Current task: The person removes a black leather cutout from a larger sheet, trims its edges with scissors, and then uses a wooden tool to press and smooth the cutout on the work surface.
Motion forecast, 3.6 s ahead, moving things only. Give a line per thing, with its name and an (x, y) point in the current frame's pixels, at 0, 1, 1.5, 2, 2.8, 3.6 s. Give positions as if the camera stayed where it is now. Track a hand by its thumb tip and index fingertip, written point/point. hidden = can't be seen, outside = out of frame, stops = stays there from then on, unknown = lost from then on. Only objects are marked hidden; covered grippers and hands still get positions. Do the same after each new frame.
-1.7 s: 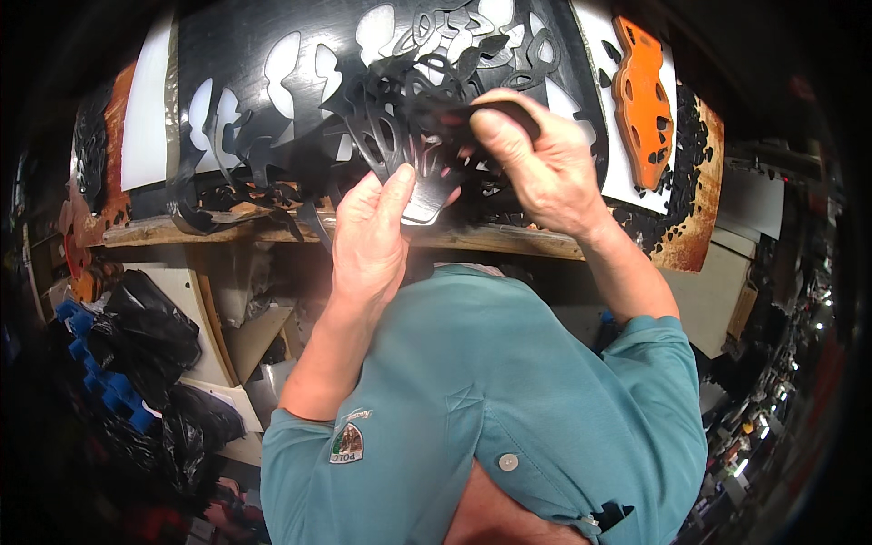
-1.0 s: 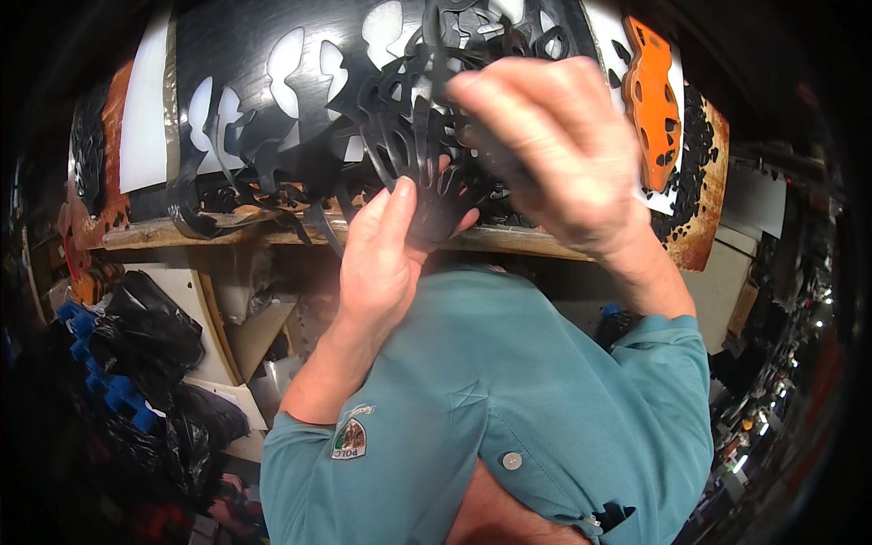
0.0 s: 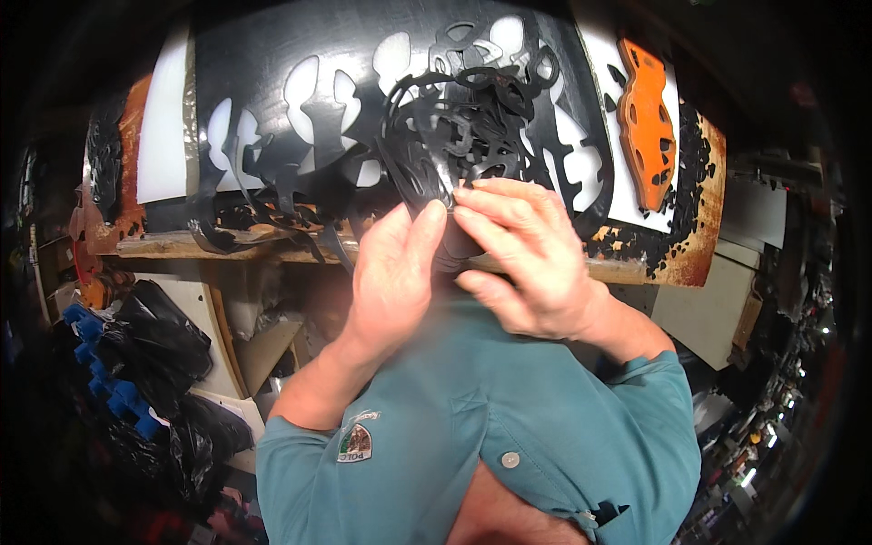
bunch of black leather cutouts: (443, 150) hidden (114, 145) (105, 149) stops
orange wooden cutting die: (646, 125) (646, 125) (646, 125) (646, 125) (640, 105) (667, 149)
large black leather sheet: (347, 116) (381, 86) (402, 75) (367, 106) (435, 104) (412, 115)
right hand: (470, 275)/(473, 206) (555, 113)/(544, 117) (573, 112)/(563, 119) (554, 102)/(543, 110) (612, 154)/(661, 122) (712, 208)/(657, 140)

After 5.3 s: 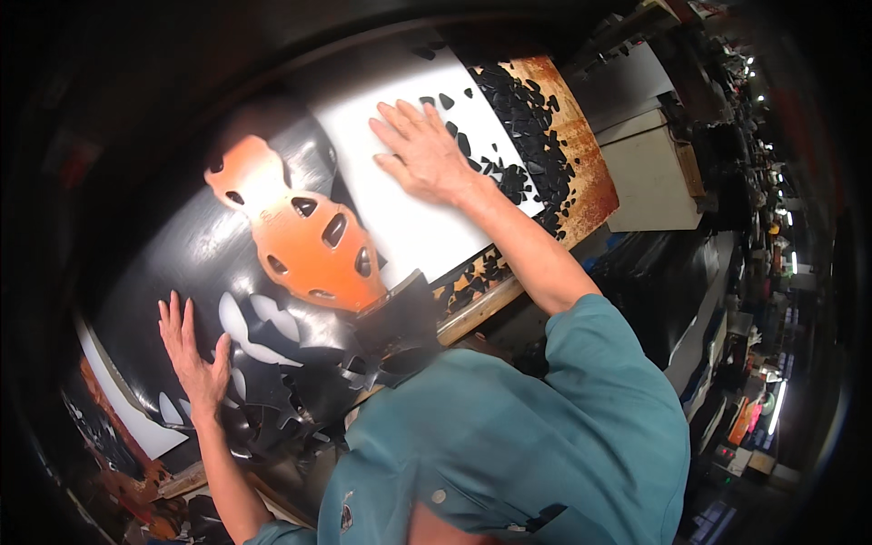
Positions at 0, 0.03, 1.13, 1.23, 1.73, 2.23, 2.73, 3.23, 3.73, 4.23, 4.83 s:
orange wooden cutting die: (293, 229) (293, 229) (287, 210) (288, 207) (318, 201) (391, 189) (321, 180) (314, 202) (190, 265) (197, 281) (197, 297)
large black leather sheet: (232, 293) (233, 289) (232, 294) (225, 292) (234, 288) (292, 262) (250, 286) (243, 267) (237, 283) (249, 293) (257, 290)
left hand: (221, 334)/(190, 299) (220, 334)/(190, 299) (242, 305)/(190, 275) (244, 310)/(190, 273) (222, 300)/(165, 270) (296, 254)/(239, 208) (244, 427)/(220, 399) (228, 324)/(177, 302) (195, 330)/(163, 310) (191, 324)/(166, 306) (182, 333)/(161, 314)
right hand: (381, 154)/(380, 116) (392, 145)/(391, 109) (310, 290)/(303, 199) (314, 291)/(302, 199) (363, 287)/(338, 213) (431, 268)/(410, 159) (368, 265)/(333, 182) (355, 292)/(340, 196) (229, 331)/(192, 266) (251, 351)/(194, 275) (261, 347)/(221, 275)

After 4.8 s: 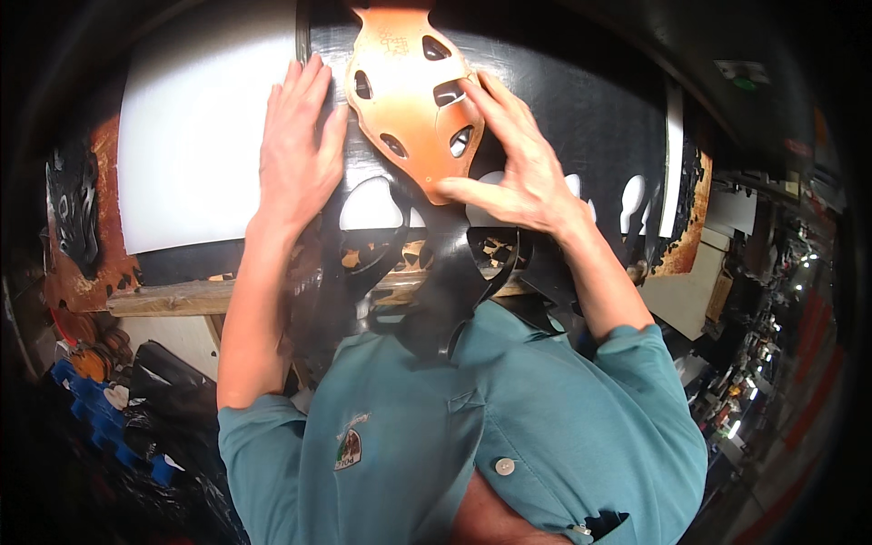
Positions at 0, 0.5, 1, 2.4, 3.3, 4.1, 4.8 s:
orange wooden cutting die: (406, 89) (400, 132) (400, 132) (400, 132) (446, 82) (581, 96) (495, 91)
large black leather sheet: (511, 136) (501, 164) (483, 196) (482, 193) (494, 135) (494, 135) (447, 171)
sliding tray with white cutting board: (381, 157) (403, 145) (407, 167) (384, 187) (404, 176) stops
black leather cutout: hidden hidden hidden hidden (434, 87) (396, 125) (334, 120)
left hand: (336, 111)/(326, 73) (294, 243)/(292, 247) (238, 224)/(258, 225) (341, 279)/(316, 284) (448, 198)/(413, 142) (380, 189)/(362, 168) (367, 143)/(357, 80)
right hand: (445, 189)/(468, 92) (478, 172)/(504, 147) (730, 193)/(716, 191) (473, 192)/(510, 134) (471, 161)/(471, 76) (589, 204)/(592, 110) (465, 160)/(501, 90)

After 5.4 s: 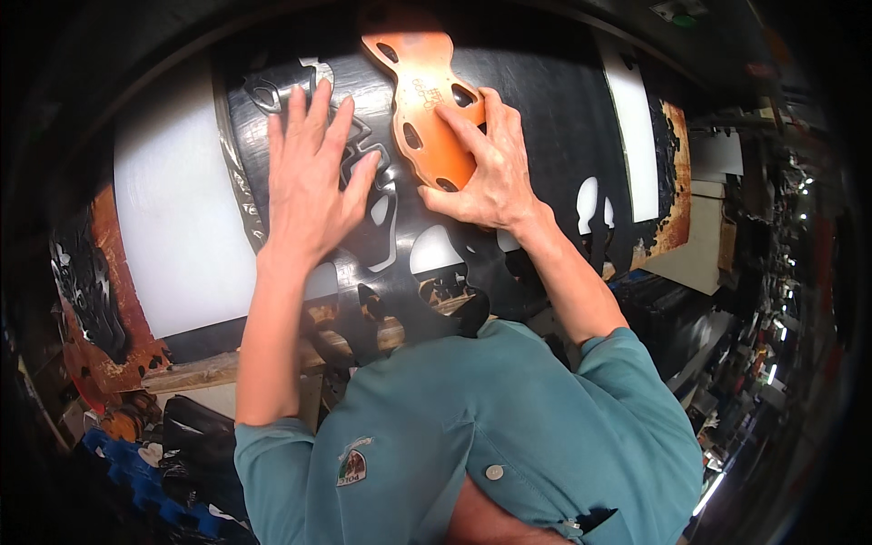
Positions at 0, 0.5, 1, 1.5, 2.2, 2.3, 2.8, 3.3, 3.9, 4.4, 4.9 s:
orange wooden cutting die: (429, 106) (445, 137) (438, 164) hidden hidden hidden (449, 193) (429, 103) (488, 92) (553, 127) (494, 98)
large black leather sheet: (422, 177) (430, 206) (438, 217) (477, 239) (471, 244) (474, 240) (448, 217) (441, 177) (441, 177) (432, 181) (429, 177)
sliding tray with white cutting board: (381, 198) (381, 198) (414, 234) (443, 256) (441, 263) (438, 260) (420, 234) (407, 190) stops
black leather cutout: hidden hidden hidden hidden hidden hidden hidden hidden (427, 118) (378, 146) (378, 146)
left hand: (366, 160)/(347, 103) (348, 229)/(354, 209) (400, 295)/(393, 295) (368, 279)/(360, 293) (392, 282)/(382, 286) (392, 284)/(384, 288) (417, 298)/(408, 298) (385, 156)/(380, 111) (465, 169)/(446, 109) (410, 183)/(398, 126) (408, 182)/(394, 128)
right hand: (435, 185)/(441, 109) (486, 235)/(496, 138) (456, 226)/(489, 131) (702, 167)/(696, 172) (551, 225)/(563, 229) (550, 223)/(562, 226) (568, 219)/(574, 223) (423, 176)/(450, 87) (520, 142)/(496, 75) (545, 172)/(553, 103) (487, 172)/(504, 105)

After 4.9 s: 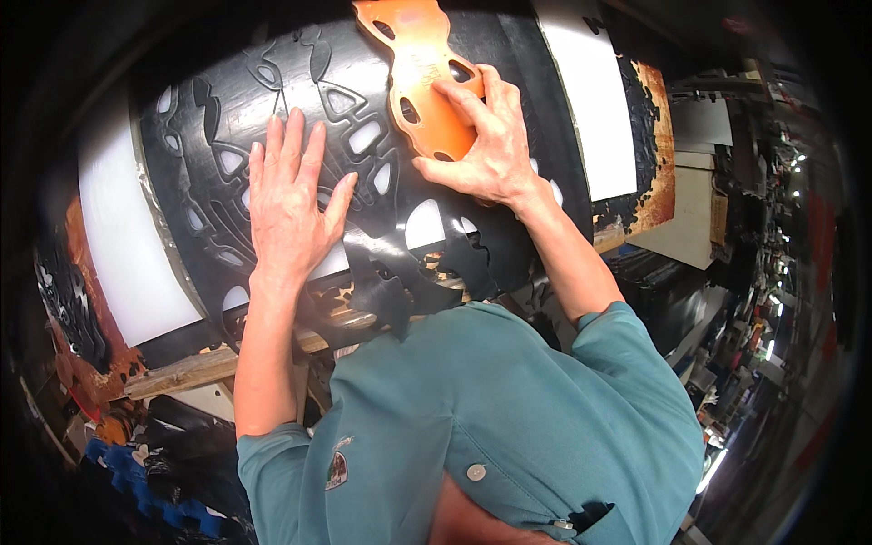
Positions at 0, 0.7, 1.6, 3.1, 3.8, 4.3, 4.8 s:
orange wooden cutting die: (425, 79) (439, 117) hidden (426, 79) (482, 68) (506, 62) (544, 84)
large black leather sheet: (368, 170) (386, 188) (421, 242) (378, 149) stops
sliding tray with white cutting board: (354, 191) (374, 200) (412, 246) (385, 166) stops
black leather cutout: hidden hidden hidden hidden (428, 87) (380, 124) (384, 120)
left hand: (344, 178)/(321, 126) (370, 271)/(363, 284) (346, 256)/(331, 278) (395, 142)/(379, 98) (478, 169)/(474, 143) (402, 186)/(395, 197) (433, 152)/(425, 100)
right hand: (427, 160)/(439, 85) (434, 174)/(460, 107) (541, 204)/(549, 208) (428, 164)/(448, 79) (513, 128)/(486, 65) (545, 129)/(506, 66) (548, 154)/(557, 89)

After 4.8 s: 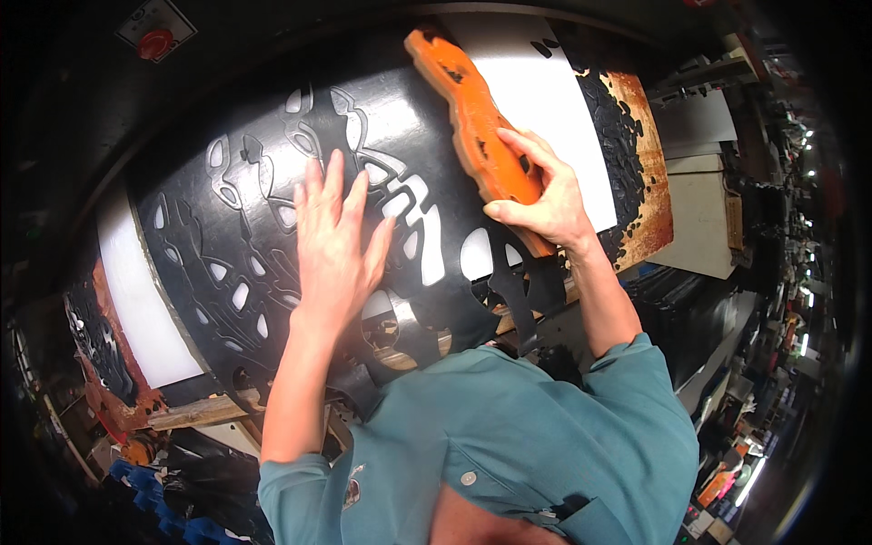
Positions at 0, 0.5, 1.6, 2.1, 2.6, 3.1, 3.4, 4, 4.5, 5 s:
orange wooden cutting die: (477, 136) (441, 121) (483, 184) (483, 184) (483, 184) (483, 184) (457, 134) (449, 112) (482, 96) (529, 98)
large black leather sheet: (341, 232) (356, 232) (371, 260) (395, 269) (374, 262) (354, 245) (343, 232) (347, 222) stops
sliding tray with white cutting board: (361, 238) (361, 238) (384, 266) (391, 264) (373, 251) (354, 238) (352, 232) (362, 226) stops
black leather cutout: (361, 184) (407, 169) stops
black leather cutout: hidden hidden hidden hidden hidden hidden hidden hidden (469, 107) (414, 142)
left hand: (378, 226)/(358, 180) (382, 215)/(360, 167) (389, 329)/(383, 344) (392, 322)/(383, 339) (404, 320)/(392, 332) (424, 332)/(410, 341) (425, 338)/(408, 347) (447, 192)/(423, 149) (534, 181)/(502, 150) (409, 198)/(426, 210)
right hand: (491, 212)/(500, 135) (456, 196)/(459, 122) (597, 167)/(602, 162) (542, 242)/(549, 247) (543, 231)/(548, 232) (567, 206)/(572, 192) (469, 195)/(490, 111) (488, 179)/(487, 106) (513, 138)/(488, 89) (558, 134)/(531, 94)

